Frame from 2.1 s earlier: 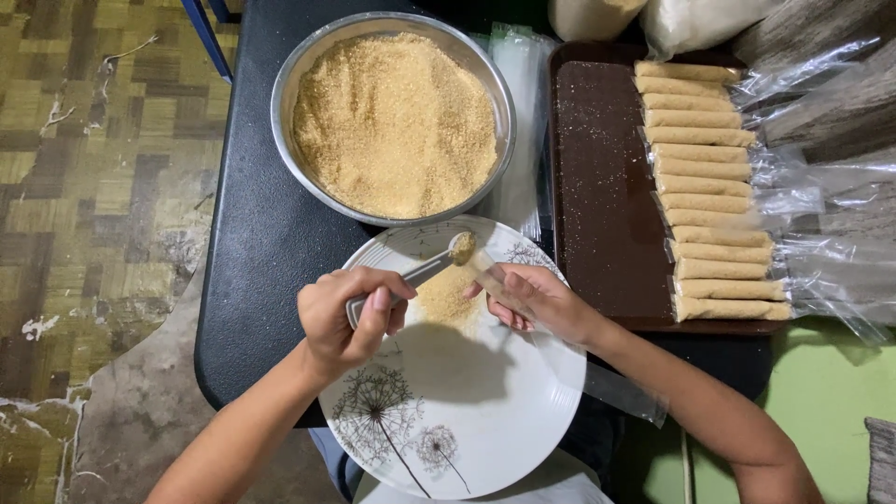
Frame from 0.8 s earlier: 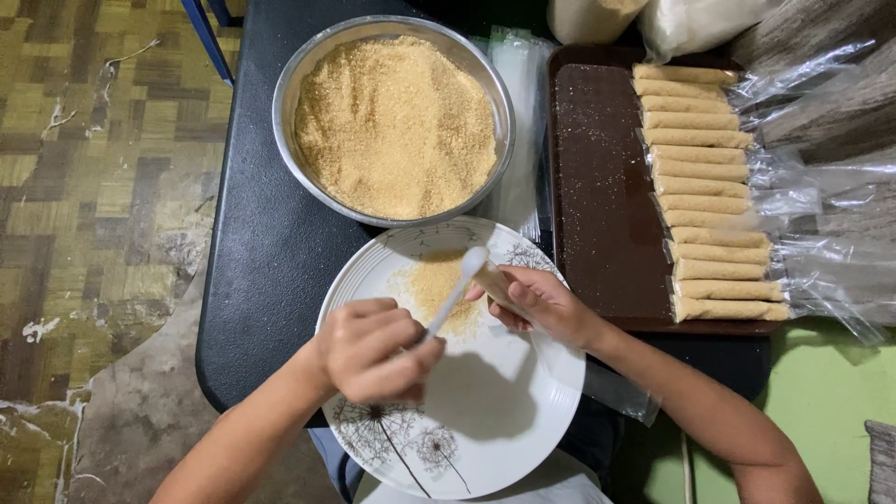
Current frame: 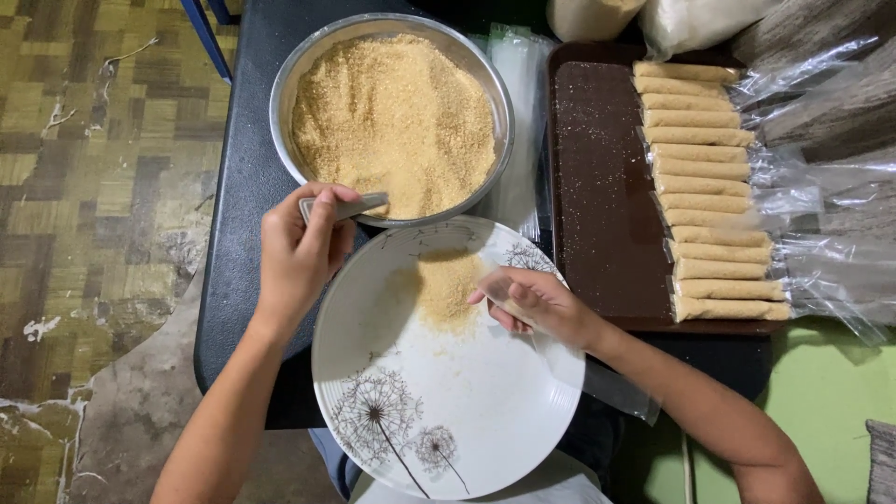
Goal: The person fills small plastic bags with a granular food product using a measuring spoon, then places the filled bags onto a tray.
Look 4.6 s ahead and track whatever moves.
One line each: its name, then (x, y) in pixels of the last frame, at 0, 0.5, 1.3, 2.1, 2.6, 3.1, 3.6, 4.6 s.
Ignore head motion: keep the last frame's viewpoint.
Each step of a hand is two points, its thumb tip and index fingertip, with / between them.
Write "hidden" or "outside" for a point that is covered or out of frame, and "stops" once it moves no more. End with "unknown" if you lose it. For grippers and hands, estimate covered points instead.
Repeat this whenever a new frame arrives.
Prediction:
gray measuring spoon: (358, 206) (350, 200) (402, 260) (435, 297) (448, 310) (352, 203) (370, 212) (400, 244)
left hand: (330, 196)/(358, 200) (305, 186)/(335, 192) (360, 258)/(391, 270) (406, 358)/(427, 330) (425, 397)/(447, 349) (341, 215)/(360, 212) (334, 205)/(363, 206) (358, 236)/(385, 244)

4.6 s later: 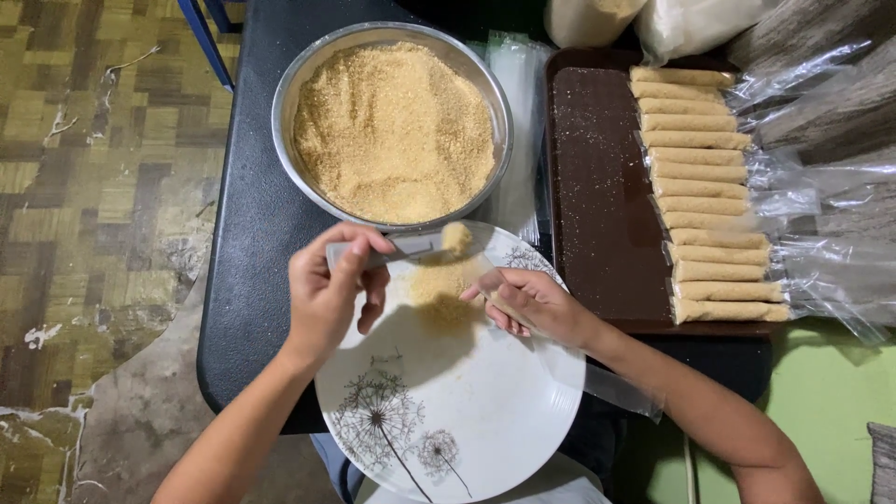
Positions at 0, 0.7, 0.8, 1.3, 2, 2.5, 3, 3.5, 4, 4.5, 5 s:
gray measuring spoon: (400, 248) (410, 273) (410, 276) (425, 297) (441, 309) (341, 196) (372, 214) (359, 208) (384, 235) (400, 264) (409, 279)
left hand: (359, 241)/(386, 248) (376, 282)/(400, 285) (377, 286)/(400, 287) (405, 341)/(423, 326) (421, 354)/(436, 341) (338, 210)/(350, 197) (341, 208)/(372, 209) (321, 200)/(350, 199) (335, 227)/(365, 238) (356, 268)/(388, 275) (371, 290)/(397, 292)
right hand: (502, 286)/(469, 294) (493, 300)/(477, 301) (494, 298)/(474, 297) (495, 298)/(471, 293) (496, 300)/(471, 292) (491, 334)/(472, 311) (492, 318)/(466, 305) (489, 313)/(466, 289) (483, 316)/(472, 305) (488, 309)/(471, 302) (490, 310)/(475, 304)

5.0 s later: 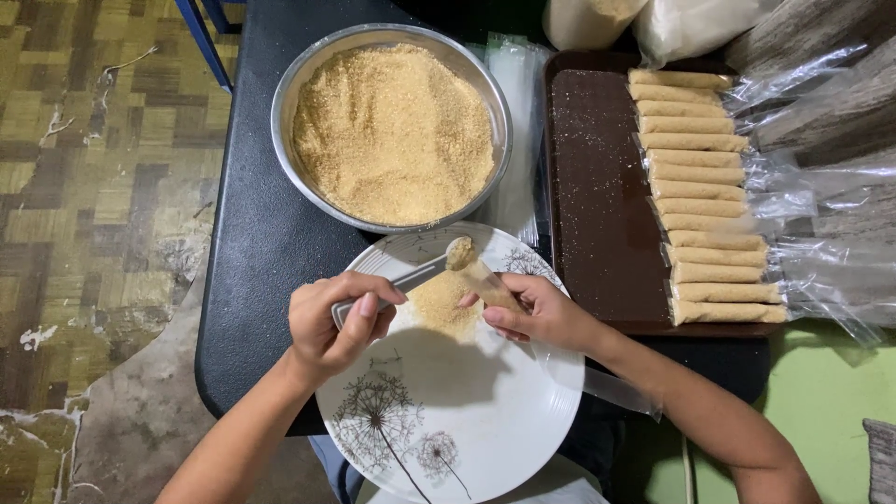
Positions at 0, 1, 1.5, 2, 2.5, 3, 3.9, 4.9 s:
gray measuring spoon: (407, 283) (443, 311) (399, 265) (365, 215) (376, 219) (366, 212) (401, 267) (414, 288)
left hand: (369, 294)/(395, 296) (422, 367)/(441, 347) (377, 321)/(390, 306) (354, 221)/(370, 218) (345, 210)/(374, 211) (331, 207)/(357, 204) (354, 271)/(387, 277) (373, 304)/(403, 301)
right hand: (488, 313)/(473, 307) (485, 319)/(468, 303) (492, 327)/(489, 317) (504, 319)/(487, 293) (512, 305)/(484, 291) (495, 325)/(473, 301) (506, 287)/(466, 312) (513, 286)/(473, 317)

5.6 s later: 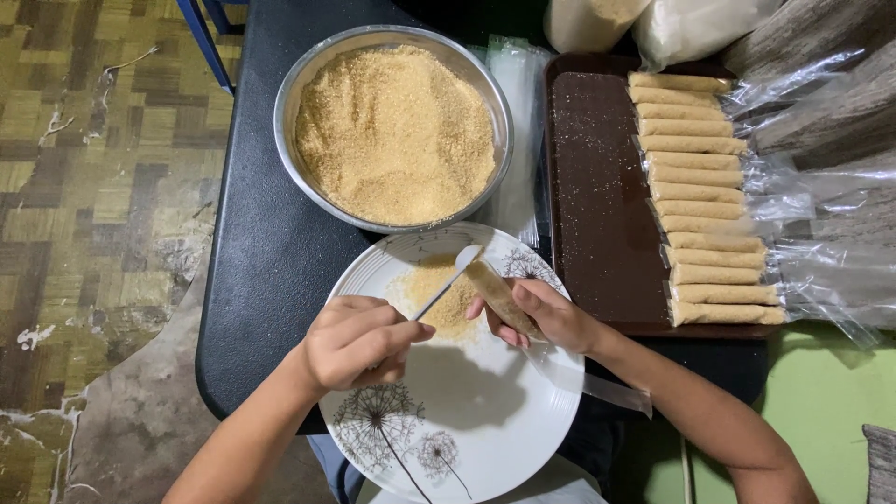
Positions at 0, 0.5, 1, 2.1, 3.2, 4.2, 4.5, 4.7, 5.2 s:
gray measuring spoon: (433, 300) (446, 313) (409, 290) (343, 203) (372, 217) (355, 213) (362, 227) (378, 244) (400, 266)
narrow clear plastic bag with granules: (525, 325) (526, 326) (528, 318) (536, 309) (533, 317) (531, 338) stops
left hand: (409, 365)/(431, 333) (422, 385)/(441, 352) (383, 361)/(405, 327) (332, 211)/(344, 197) (342, 205)/(375, 206) (318, 200)/(352, 198) (314, 215)/(351, 216) (329, 232)/(366, 239) (355, 268)/(389, 272)
right hand: (518, 285)/(475, 314) (516, 284)/(475, 312) (496, 340)/(491, 320) (513, 336)/(491, 302) (515, 328)/(475, 314) (515, 278)/(474, 325) (509, 282)/(479, 326) stops

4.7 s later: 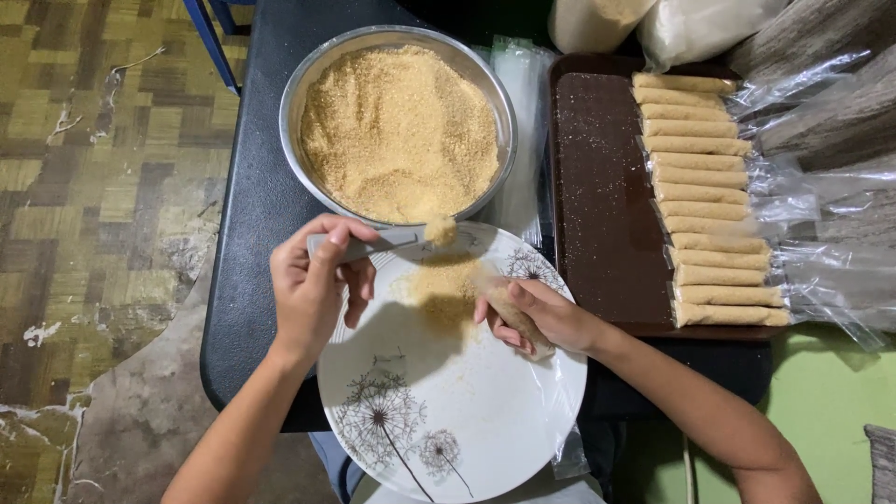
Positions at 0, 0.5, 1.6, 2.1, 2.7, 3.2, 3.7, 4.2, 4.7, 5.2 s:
gray measuring spoon: (384, 239) (406, 261) (426, 294) (447, 301) (422, 290) (360, 206) (364, 211) (371, 214) stops
narrow clear plastic bag with granules: (533, 333) (533, 335) (532, 332) (534, 332) (539, 329) (553, 310) (573, 293) (711, 305) (742, 295) (725, 311)
left hand: (336, 227)/(372, 234) (362, 263)/(395, 267) (405, 324)/(427, 321) (424, 344)/(442, 338) (395, 363)/(423, 328) (343, 220)/(364, 205) (345, 215)/(367, 206) (356, 220)/(372, 206) stops
right hand: (510, 281)/(482, 320) (508, 279)/(487, 319) (514, 279)/(489, 315) (515, 276)/(488, 314) (543, 283)/(502, 320) (593, 285)/(527, 321) (584, 295)/(548, 317) (823, 281)/(746, 301) outside/(878, 246) (793, 290)/(752, 277)

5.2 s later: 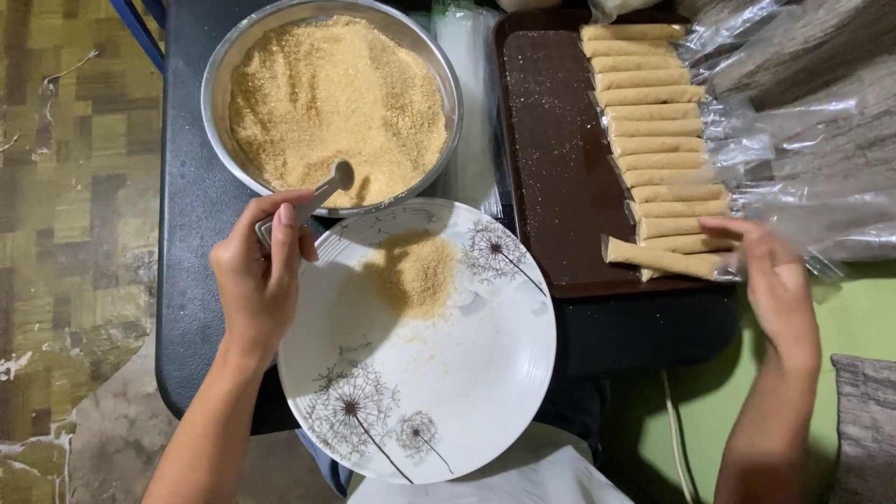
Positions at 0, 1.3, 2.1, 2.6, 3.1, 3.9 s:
narrow clear plastic bag with granules: (683, 262) (707, 270) (694, 264) (694, 269) (706, 285) (706, 285)
left hand: (288, 211)/(309, 197) (301, 218)/(319, 205) (307, 220)/(323, 205) (292, 215)/(311, 200) (280, 211)/(305, 196) (277, 216)/(305, 200)
right hand: (746, 232)/(708, 224) (752, 288)/(754, 251) (681, 286)/(677, 271) (689, 306)/(681, 251) (518, 194)/(513, 189) (488, 194)/(494, 178)

